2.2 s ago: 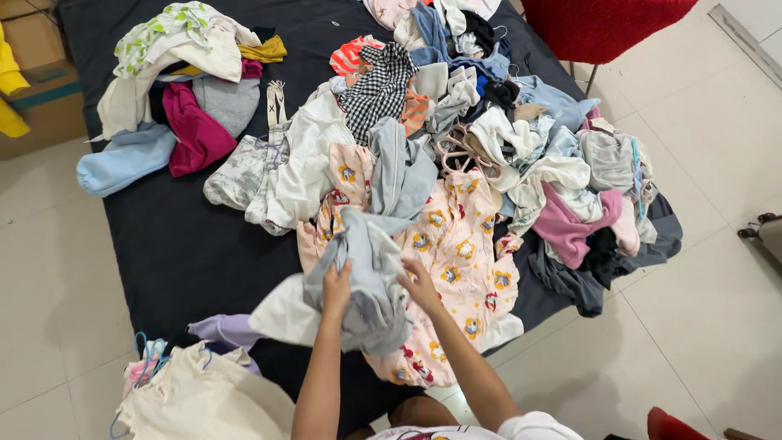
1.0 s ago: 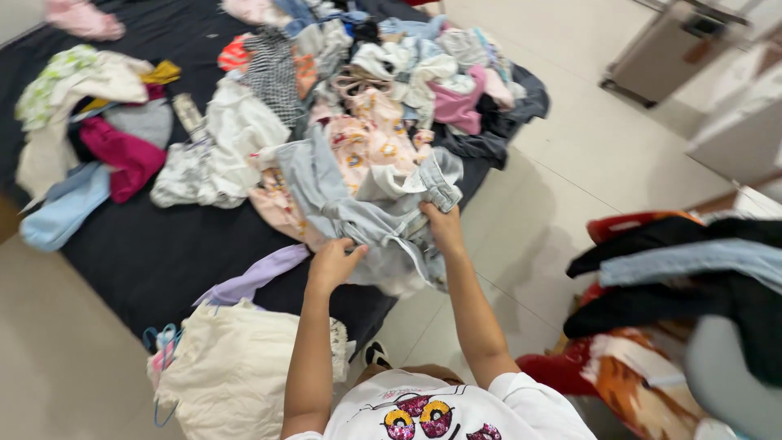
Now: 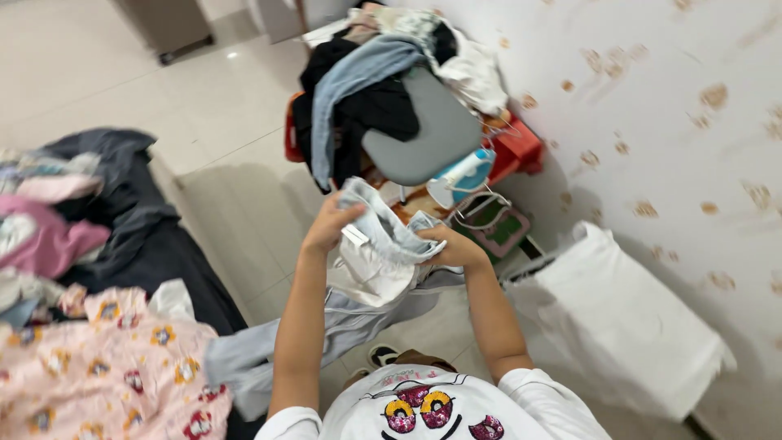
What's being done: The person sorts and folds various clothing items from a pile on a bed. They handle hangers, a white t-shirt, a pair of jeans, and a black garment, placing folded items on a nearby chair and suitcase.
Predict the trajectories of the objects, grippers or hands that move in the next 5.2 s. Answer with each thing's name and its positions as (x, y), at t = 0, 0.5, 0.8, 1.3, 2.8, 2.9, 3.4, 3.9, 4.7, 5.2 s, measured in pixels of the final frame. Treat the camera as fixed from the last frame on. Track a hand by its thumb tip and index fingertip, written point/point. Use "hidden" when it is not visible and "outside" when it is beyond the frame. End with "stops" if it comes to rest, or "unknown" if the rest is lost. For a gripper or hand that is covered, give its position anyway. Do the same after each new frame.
pale grey-blue jeans: (385, 251) (378, 281) (393, 275) (405, 283) (347, 265) (337, 250) (346, 176) (274, 122) (248, 119) (272, 112)
left hand: (363, 208)/(365, 195) (370, 237)/(373, 228) (354, 220)/(355, 213) (346, 209)/(342, 209) (326, 237)/(326, 210) (296, 222)/(308, 198) (310, 264)/(318, 261) (276, 215)/(272, 204) (258, 196)/(261, 179) (287, 205)/(293, 187)
right hand: (418, 267)/(408, 249) (422, 299)/(425, 282) (487, 296)/(490, 291) (497, 310)/(508, 294) (374, 280)/(388, 245) (366, 268)/(371, 244) (386, 117)/(377, 114) (303, 91)/(290, 90) (282, 70)/(265, 67) (322, 90)/(306, 84)

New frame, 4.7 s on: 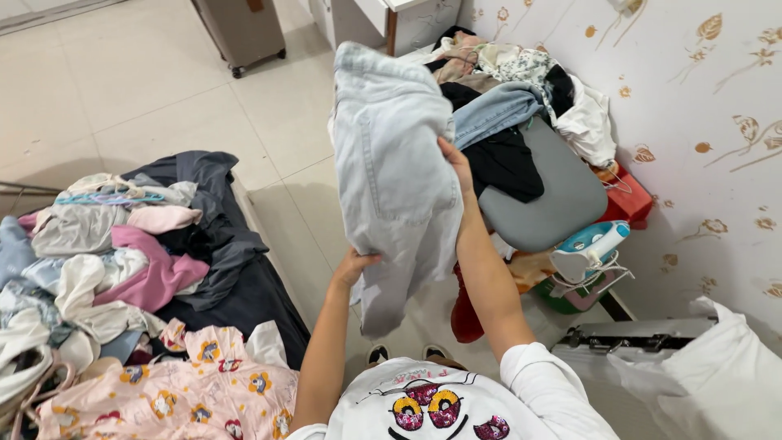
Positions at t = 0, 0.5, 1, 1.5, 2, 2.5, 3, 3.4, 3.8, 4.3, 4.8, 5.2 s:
pale grey-blue jeans: (397, 189) (426, 187) (406, 237) (377, 242) (448, 254) (562, 203) (537, 201) (546, 196) stops
blue denim jeans: (495, 110) (495, 110) (495, 110) (495, 110) (495, 110) (495, 110) (495, 110) (491, 126) (508, 119) (497, 115) (487, 109) (468, 151)
left hand: (379, 258)/(377, 234) (415, 274)/(414, 250) (384, 231)/(385, 210) (368, 237)/(356, 208) (435, 231)/(415, 221) (573, 163)/(578, 130) (542, 135)/(555, 106) (499, 115)/(492, 98) (513, 123)/(521, 116) (487, 89)/(501, 103) (469, 105)/(483, 97) (447, 142)/(459, 140)
right hand: (441, 141)/(420, 135) (476, 161)/(455, 152) (472, 198)/(446, 186) (399, 283)/(388, 264) (462, 264)/(462, 260) (607, 215)/(615, 208) (605, 178)/(615, 180) (516, 132)/(520, 132) (540, 117)/(522, 120) (501, 138)/(511, 115) (528, 158)/(517, 149) (512, 164)/(493, 152)

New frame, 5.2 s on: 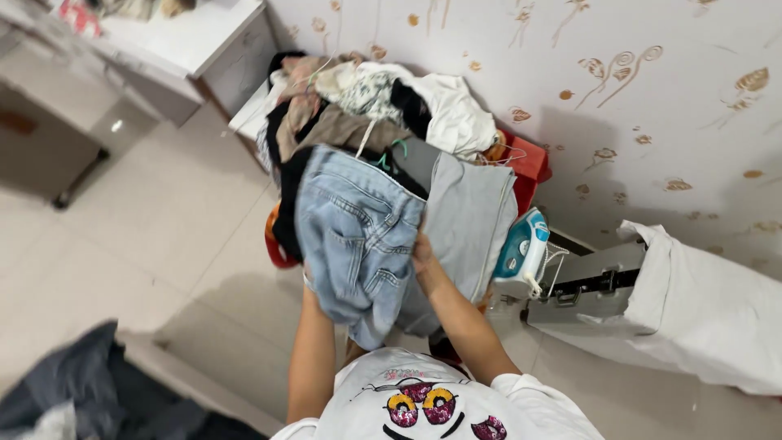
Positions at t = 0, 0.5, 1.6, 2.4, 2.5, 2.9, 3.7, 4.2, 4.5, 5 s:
blue denim jeans: (360, 238) (387, 324) outside outside outside outside outside outside outside (751, 263)
left hand: (334, 232)/(346, 217) (349, 295)/(345, 254) (472, 371)/(467, 363) outside outside outside outside outside outside (719, 218)/(703, 207)
right hand: (413, 226)/(387, 219) (417, 290)/(392, 276) outside outside outside outside outside outside outside (779, 224)/(773, 229)

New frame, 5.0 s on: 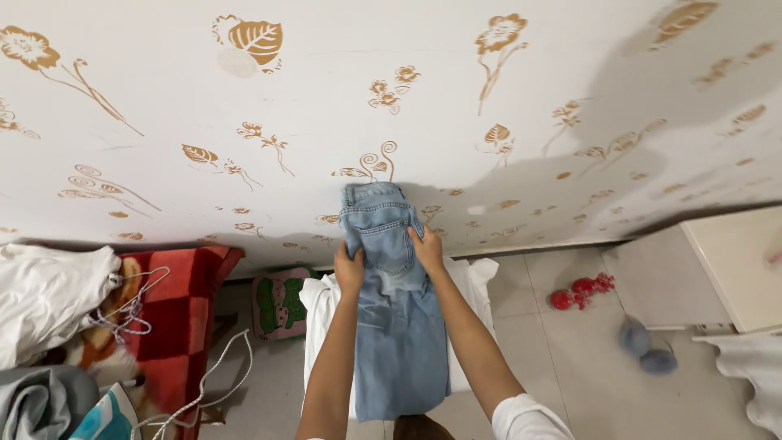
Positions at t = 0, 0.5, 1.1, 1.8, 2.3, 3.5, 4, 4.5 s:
blue denim jeans: (393, 287) (387, 338) (387, 338) (387, 338) (387, 338) (387, 338) (387, 338) hidden
left hand: (362, 247)/(348, 240) (352, 279)/(329, 265) outside outside outside outside outside outside
right hand: (407, 226)/(415, 227) (389, 253)/(403, 231) outside/(123, 415) outside outside outside outside outside

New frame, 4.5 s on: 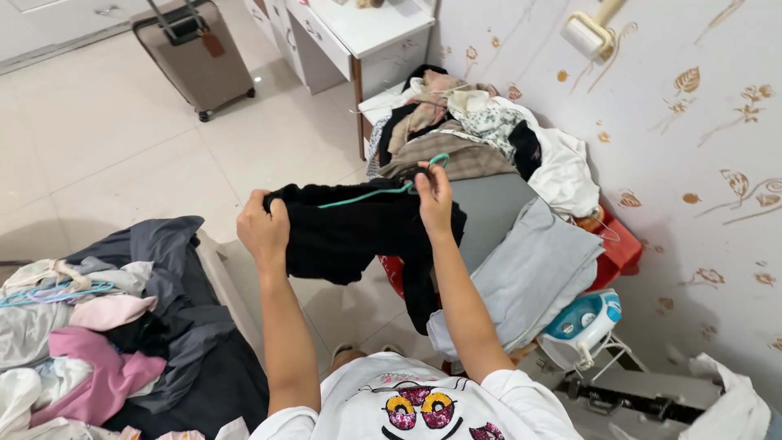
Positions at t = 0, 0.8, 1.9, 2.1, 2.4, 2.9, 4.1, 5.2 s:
black garment: (354, 232) (304, 280) (269, 281) (270, 277) (278, 272) (291, 283) (287, 294) (288, 299)
teal clothes hanger: (385, 192) (310, 238) (260, 254) (261, 250) (270, 254) (288, 256) (289, 262) (291, 266)
left hand: (272, 199)/(271, 193) (264, 257)/(245, 255) (269, 251)/(266, 260) (265, 253)/(263, 262) (273, 256)/(268, 263) (295, 257)/(285, 265) (291, 261)/(286, 263) (290, 267)/(287, 269)
right hand: (419, 177)/(420, 166) (341, 215)/(341, 220) (319, 238)/(312, 233) (311, 244)/(323, 242) (306, 238)/(321, 240) (326, 240)/(336, 238) (332, 264)/(335, 265) (379, 264)/(377, 263)

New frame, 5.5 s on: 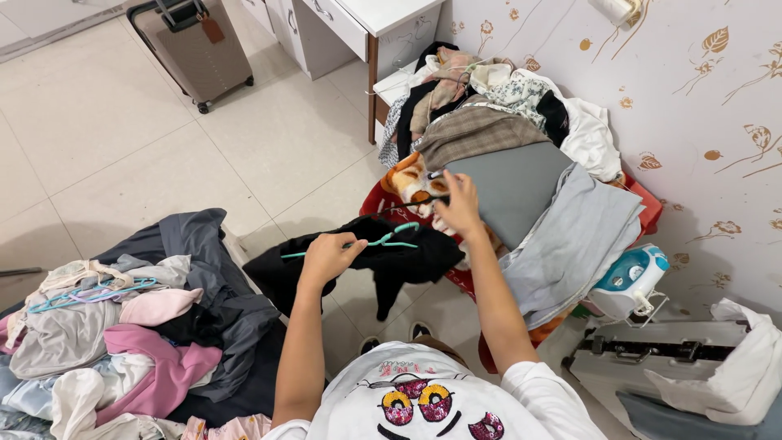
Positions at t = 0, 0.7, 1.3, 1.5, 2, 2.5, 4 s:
black garment: (373, 257) (352, 270) (342, 256) (317, 237) (265, 118) (191, 46) outside
teal clothes hanger: (369, 242) (349, 244) (337, 224) (337, 181) (356, 120) (264, 14) outside
left hand: (366, 242)/(357, 247) (298, 255)/(290, 242) (262, 233)/(266, 230) (222, 211)/(225, 209) (222, 103)/(224, 102) (131, 13)/(132, 11) outside
right hand: (441, 203)/(448, 176) (366, 239)/(372, 244) (359, 216)/(365, 221) (385, 172)/(381, 179) (337, 84)/(332, 89) (266, 1)/(275, 12) outside

